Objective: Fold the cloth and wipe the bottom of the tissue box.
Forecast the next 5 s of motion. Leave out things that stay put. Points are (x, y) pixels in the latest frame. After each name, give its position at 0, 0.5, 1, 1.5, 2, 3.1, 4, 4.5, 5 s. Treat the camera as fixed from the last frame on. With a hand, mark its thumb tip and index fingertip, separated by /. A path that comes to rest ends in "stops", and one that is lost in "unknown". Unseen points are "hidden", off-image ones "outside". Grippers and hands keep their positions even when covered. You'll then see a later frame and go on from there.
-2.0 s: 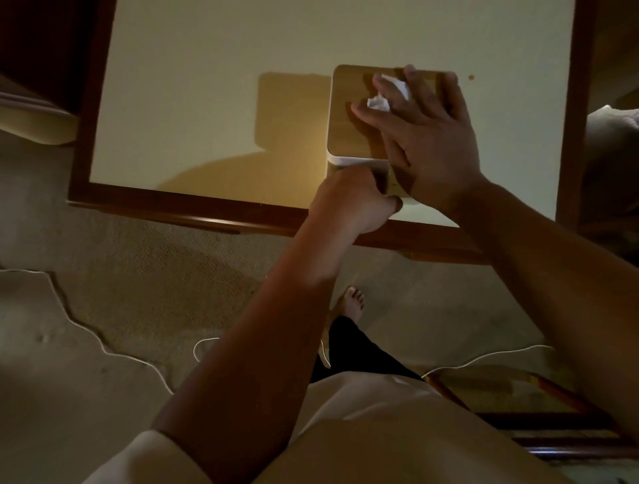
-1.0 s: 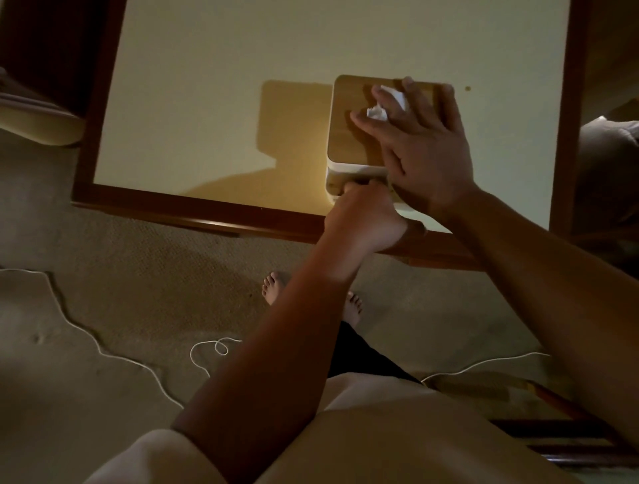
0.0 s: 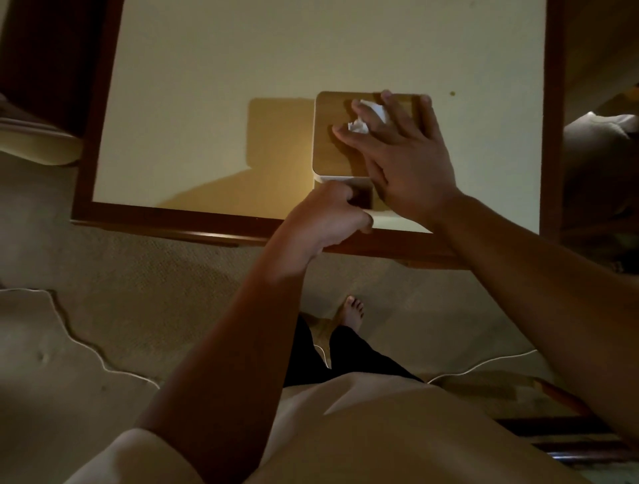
brown cloth: (355, 197) (342, 204) (398, 208) (380, 200) (396, 207) (393, 206) (395, 209) (371, 248) (378, 202)
white tissue box with wooden lid: (371, 149) (371, 149) (370, 155) (363, 151) (365, 153) (362, 153) stops
left hand: (372, 225)/(371, 211) (331, 209)/(332, 184) (391, 222)/(401, 197) (407, 244)/(386, 202) (399, 228)/(394, 199) (394, 239)/(390, 207) (387, 233)/(396, 200) (365, 265)/(369, 233) (409, 231)/(391, 211)
right hand: (366, 145)/(346, 123) (367, 146)/(347, 121) (382, 153)/(357, 137) (375, 152)/(356, 141) stops

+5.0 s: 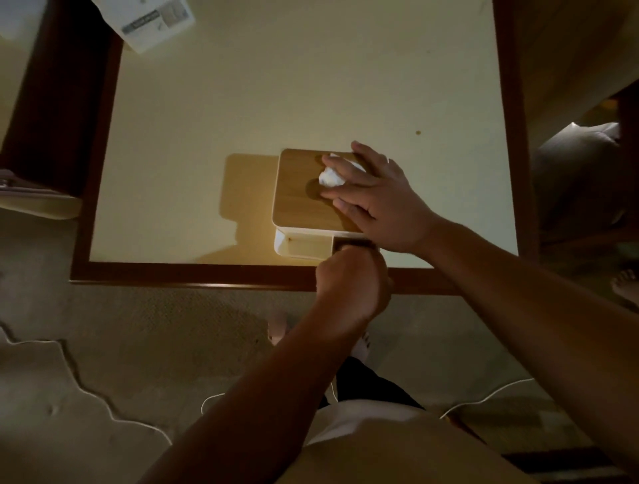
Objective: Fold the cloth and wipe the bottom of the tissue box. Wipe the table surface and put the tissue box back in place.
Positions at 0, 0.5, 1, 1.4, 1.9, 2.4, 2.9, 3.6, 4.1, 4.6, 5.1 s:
brown cloth: (353, 245) (356, 260) (350, 254) (443, 239) (414, 206) (390, 188) (444, 168) (509, 110) (539, 23) (442, 197) (448, 169)
white tissue box with wooden lid: (327, 202) (327, 202) (309, 207) stops
left hand: (385, 272)/(368, 252) (353, 279)/(361, 247) (324, 227)/(339, 233) (441, 196)/(443, 207) (408, 160)/(433, 150) (378, 146)/(383, 148) (442, 115)/(455, 103) (508, 125)/(498, 111) outside (400, 244)/(408, 244) (418, 141)/(413, 127)
right hand: (339, 198)/(326, 191) (336, 199)/(315, 177) (363, 214)/(347, 211) (449, 237)/(470, 213) (441, 195)/(439, 197) (451, 163)/(435, 152) (488, 148)/(496, 139) (563, 70)/(546, 90) outside (482, 229)/(467, 225) (474, 148)/(472, 150)

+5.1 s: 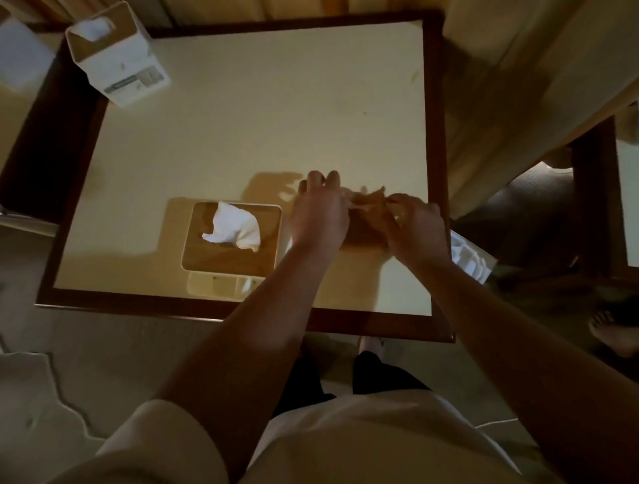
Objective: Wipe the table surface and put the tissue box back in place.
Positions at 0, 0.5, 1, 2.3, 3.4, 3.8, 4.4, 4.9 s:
brown cloth: (363, 220) (357, 213) (346, 157) (383, 58) (409, 73) (381, 58) (371, 137) (347, 266)
left hand: (334, 195)/(333, 181) (368, 220)/(346, 190) (360, 162)/(348, 137) (397, 63)/(391, 39) (421, 74)/(420, 50) (396, 59)/(388, 35) (385, 144)/(376, 114) (364, 291)/(350, 250)
right hand: (383, 203)/(389, 203) (392, 216)/(403, 191) (397, 148)/(409, 128) (403, 149)/(425, 126) (403, 151)/(425, 126) (402, 150)/(424, 127) (411, 156)/(425, 133) (372, 282)/(362, 255)

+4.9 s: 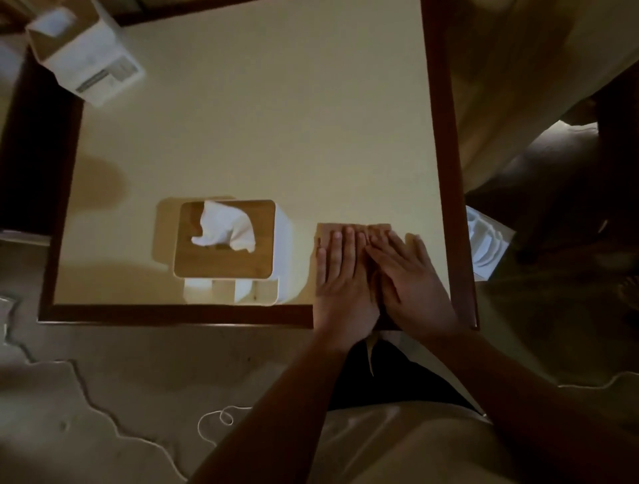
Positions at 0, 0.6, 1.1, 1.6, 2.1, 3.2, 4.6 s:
brown cloth: (354, 254) (343, 269) (350, 272) stops
white tissue box with wooden lid: (230, 250) (230, 250) (229, 250) (229, 248) (235, 248) (242, 230) outside
left hand: (375, 281)/(356, 237) (321, 321)/(322, 284) (196, 244)/(186, 214) (196, 238)/(203, 230) (191, 243)/(201, 232) (204, 210)/(200, 201) outside
right hand: (383, 270)/(370, 241) (344, 279)/(350, 248) (226, 270)/(241, 248) (207, 260)/(227, 245) (216, 239)/(220, 222) (248, 215)/(255, 208) outside

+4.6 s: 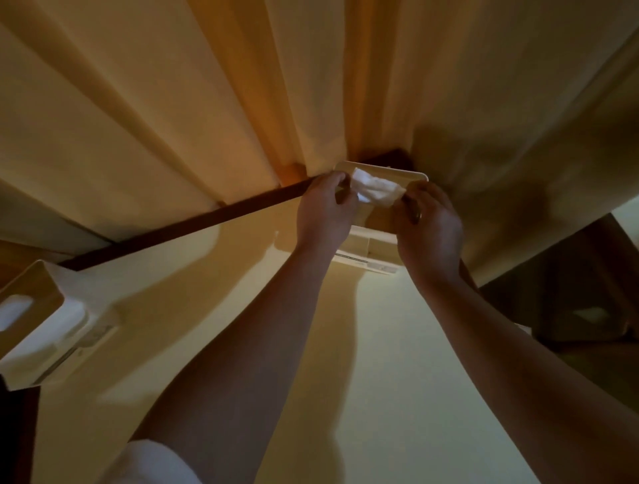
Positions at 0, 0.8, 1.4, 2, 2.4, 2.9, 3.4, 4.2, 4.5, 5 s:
left hand: (352, 189)/(349, 180) (363, 342)/(340, 302) outside outside outside outside outside outside outside outside
right hand: (407, 202)/(405, 196) (375, 358)/(397, 315) outside outside outside outside outside outside outside outside

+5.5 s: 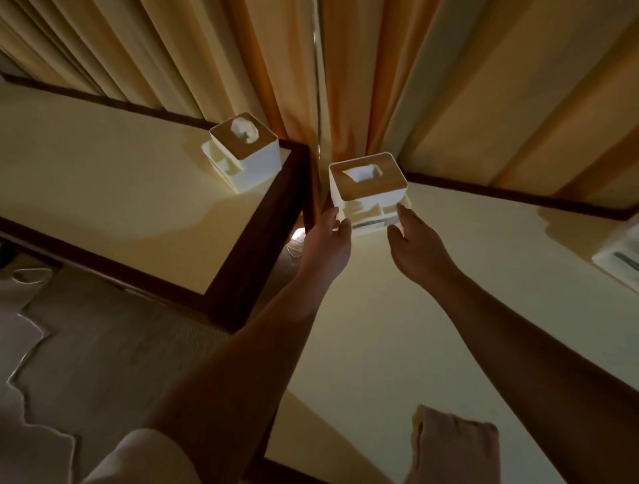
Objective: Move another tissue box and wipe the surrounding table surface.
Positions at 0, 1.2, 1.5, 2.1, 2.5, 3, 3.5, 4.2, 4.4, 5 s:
brown cloth: (454, 451) (454, 451) (454, 451) (454, 451) (452, 461) (444, 444) outside (262, 394) (328, 383) (323, 383)
white tissue box with wooden lid: (368, 193) (377, 231) (377, 292) (366, 390) (367, 398) (368, 407) (368, 407) (358, 399) (366, 394) (367, 393)
left hand: (347, 218)/(338, 204) (346, 220)/(341, 221) (344, 292)/(339, 283) (344, 404)/(335, 384) (363, 430)/(330, 388) outside outside (247, 434)/(255, 416) (313, 432)/(324, 411) (293, 400)/(328, 392)
right hand: (394, 225)/(401, 203) (407, 233)/(413, 230) (414, 315)/(417, 308) (422, 459)/(425, 427) (445, 464)/(446, 455) outside/(486, 464) outside (322, 452)/(342, 402) (333, 453)/(345, 402) (339, 463)/(344, 399)

